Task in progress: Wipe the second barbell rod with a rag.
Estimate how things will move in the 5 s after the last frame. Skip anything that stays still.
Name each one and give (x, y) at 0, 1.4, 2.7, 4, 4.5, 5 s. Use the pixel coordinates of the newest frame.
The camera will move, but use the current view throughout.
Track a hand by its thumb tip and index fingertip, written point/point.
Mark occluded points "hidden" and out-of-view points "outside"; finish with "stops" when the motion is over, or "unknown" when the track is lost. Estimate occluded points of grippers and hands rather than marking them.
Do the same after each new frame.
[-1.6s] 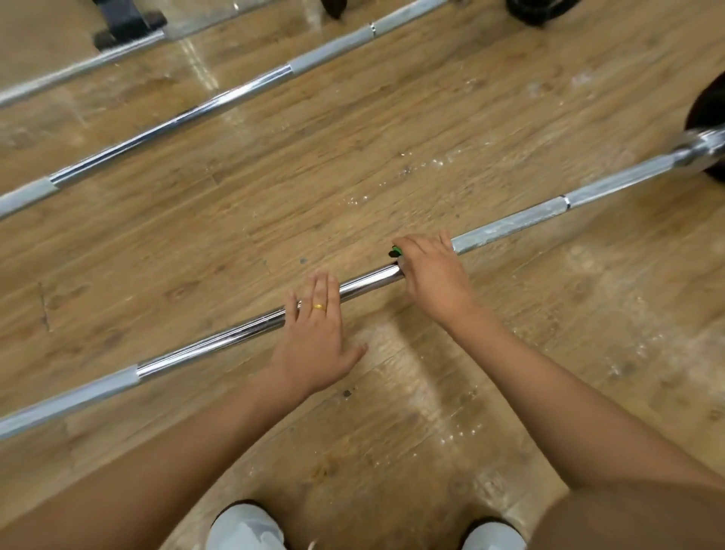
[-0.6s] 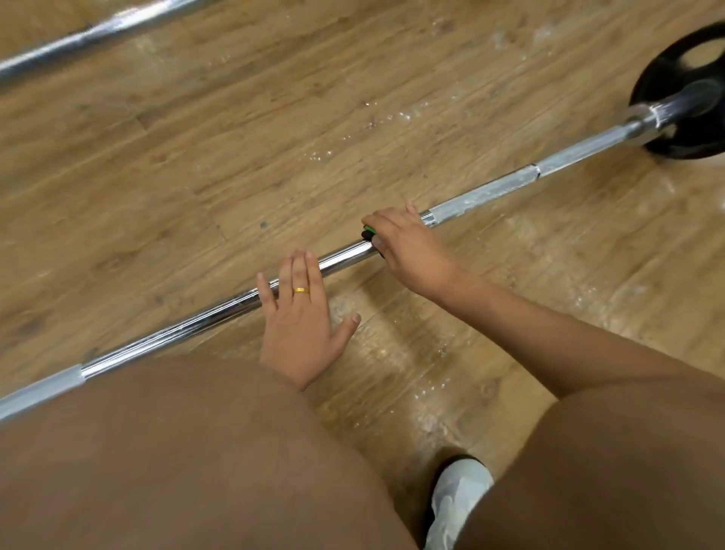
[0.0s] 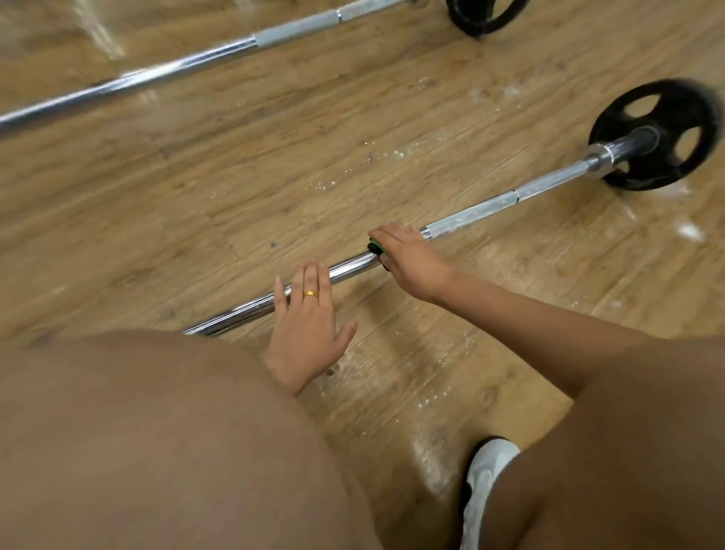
green and black scrub brush: (376, 246) (367, 240) (384, 233) (389, 292) (400, 297) (413, 307)
chrome barbell with large black plates: (285, 295) (280, 281) (286, 282) (317, 341) (319, 352) (327, 370)
left hand: (355, 318)/(318, 261) (353, 305)/(311, 250) (354, 308)/(312, 253) (393, 363)/(349, 308) (395, 373)/(355, 311) (406, 390)/(365, 330)
right hand: (384, 255)/(373, 234) (380, 246)/(364, 225) (397, 241)/(383, 220) (399, 299)/(385, 279) (412, 306)/(397, 284) (421, 314)/(410, 291)

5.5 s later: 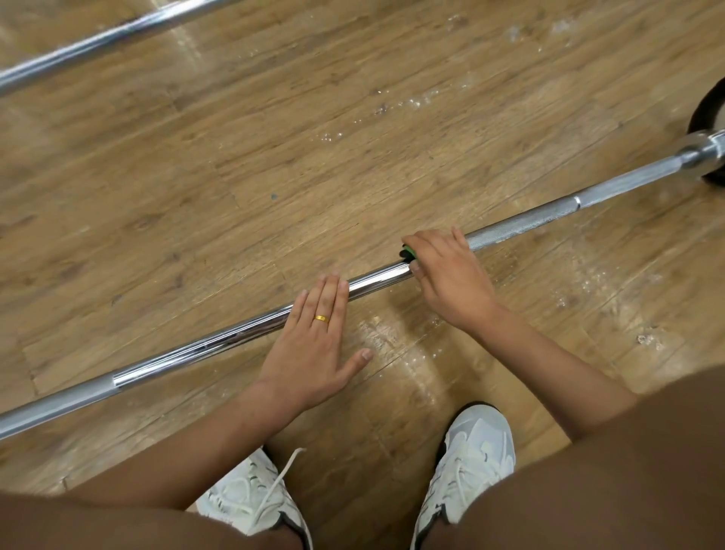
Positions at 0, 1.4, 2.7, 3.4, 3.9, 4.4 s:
green and black scrub brush: (409, 253) (409, 224) (389, 173) (376, 161) (389, 151) (390, 158)
chrome barbell with large black plates: (300, 310) (301, 273) (285, 216) (278, 198) (283, 196) (279, 201)
left hand: (371, 342)/(338, 277) (345, 317)/(325, 246) (364, 245)/(333, 179) (345, 224)/(323, 156) (344, 223)/(323, 155) (347, 232)/(324, 163)
right hand: (417, 260)/(408, 236) (423, 238)/(409, 209) (403, 176)/(388, 157) (385, 169)/(371, 153) (400, 159)/(387, 143) (402, 165)/(389, 146)

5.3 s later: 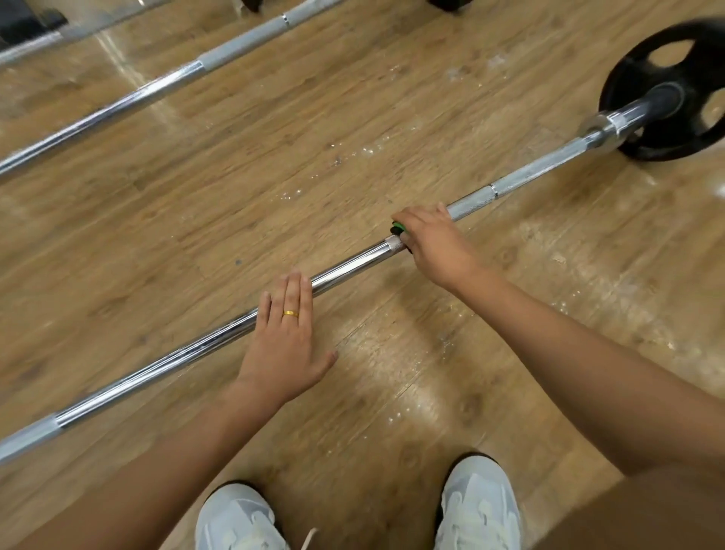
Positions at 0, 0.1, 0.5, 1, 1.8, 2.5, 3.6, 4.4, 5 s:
green and black scrub brush: (399, 229) (399, 236) (403, 249) (405, 255) (398, 266) (409, 282) (444, 327) (429, 308) (412, 278)
chrome barbell with large black plates: (244, 323) (245, 329) (247, 348) (252, 345) (256, 350) (264, 371) (296, 429) (284, 403) (266, 371)
left hand: (338, 345)/(301, 276) (342, 349)/(303, 281) (345, 370)/(313, 301) (363, 340)/(334, 275) (376, 353)/(335, 288) (383, 382)/(344, 313) (384, 443)/(380, 376) (391, 419)/(365, 349) (371, 380)/(344, 313)
right hand: (406, 233)/(397, 216) (407, 241)/(396, 224) (414, 255)/(401, 237) (419, 259)/(403, 239) (409, 272)/(397, 251) (425, 287)/(407, 263) (460, 336)/(444, 316) (442, 314)/(425, 294) (423, 286)/(410, 269)

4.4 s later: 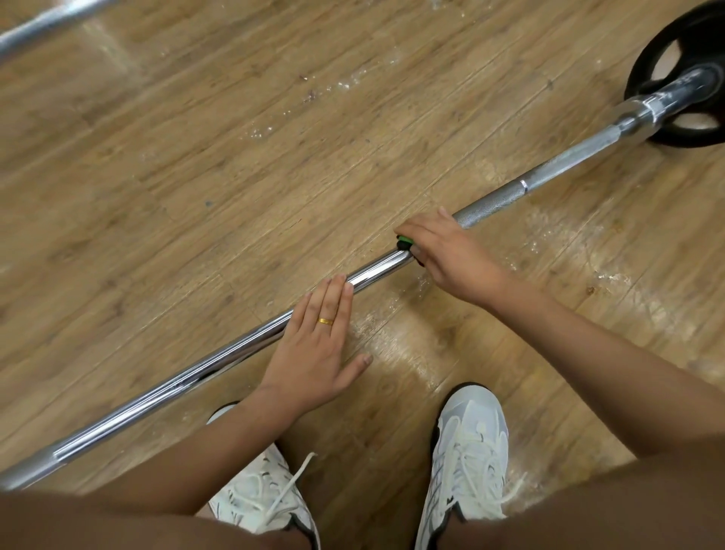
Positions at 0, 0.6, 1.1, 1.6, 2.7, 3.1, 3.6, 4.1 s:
green and black scrub brush: (406, 243) (389, 213) (367, 198) (363, 174) (388, 148) (402, 144) (403, 148) (399, 138)
chrome barbell with large black plates: (263, 335) (244, 305) (228, 280) (215, 257) (211, 245) (196, 250) (241, 241) (209, 242)
left hand: (368, 348)/(343, 282) (349, 313)/(321, 249) (334, 287)/(305, 223) (320, 258)/(288, 205) (340, 245)/(325, 179) (275, 257)/(282, 178) (405, 218)/(383, 158) (402, 208)/(376, 144)
right hand: (418, 248)/(402, 229) (401, 221)/(388, 205) (380, 203)/(367, 185) (378, 177)/(361, 158) (400, 153)/(383, 140) (415, 148)/(399, 130) (418, 154)/(402, 131) (410, 142)/(393, 126)

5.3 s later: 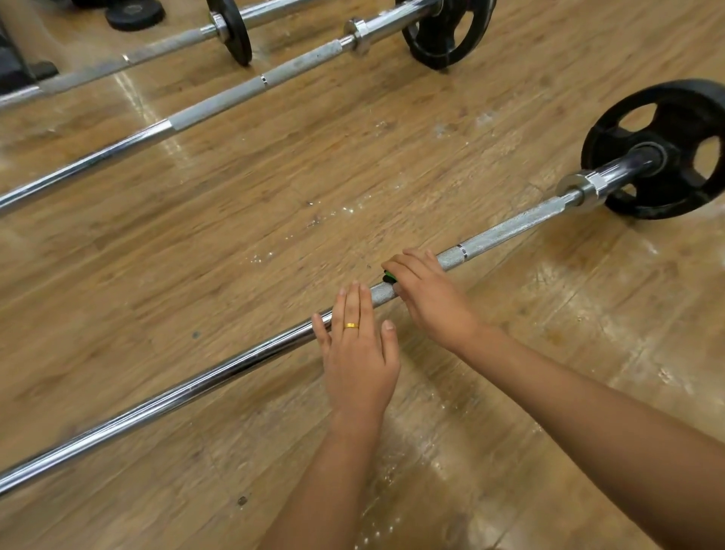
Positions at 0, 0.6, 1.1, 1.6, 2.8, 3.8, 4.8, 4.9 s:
green and black scrub brush: (391, 277) (388, 268) (393, 276) (393, 278) (420, 326) (429, 377) (432, 331) (419, 329)
chrome barbell with large black plates: (195, 386) (194, 379) (187, 388) (185, 395) (215, 458) (226, 509) (212, 471) (207, 461)
left hand: (383, 319)/(359, 284) (377, 315)/(357, 281) (384, 323)/(360, 286) (384, 329)/(361, 291) (413, 388)/(383, 340) (442, 446)/(413, 390) (425, 404)/(392, 353) (418, 392)/(387, 344)
right hand: (401, 285)/(390, 265) (399, 273)/(384, 258) (404, 281)/(388, 260) (403, 287)/(391, 268) (437, 334)/(420, 313) (443, 387)/(429, 361) (446, 342)/(430, 321) (433, 339)/(418, 321)

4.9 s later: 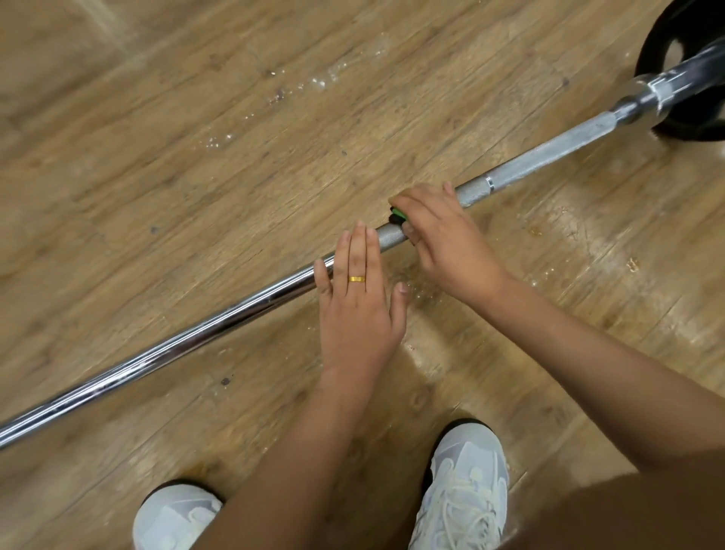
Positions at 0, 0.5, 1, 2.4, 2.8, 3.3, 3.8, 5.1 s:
green and black scrub brush: (398, 215) (375, 168) (385, 136) (416, 148) (424, 156) (412, 178) (442, 185) (466, 272)
chrome barbell with large black plates: (177, 345) (156, 296) (137, 269) (145, 295) (159, 300) (180, 308) (195, 329) (249, 402)
left hand: (394, 280)/(362, 231) (350, 240)/(335, 182) (348, 206)/(321, 157) (366, 237)/(338, 182) (370, 246)/(343, 191) (379, 256)/(348, 204) (396, 281)/(360, 228) (448, 346)/(434, 285)
right hand: (412, 226)/(397, 207) (388, 178)/(375, 160) (398, 145)/(384, 125) (426, 157)/(416, 139) (430, 166)/(422, 148) (422, 190)/(412, 168) (455, 196)/(447, 172) (480, 280)/(463, 255)

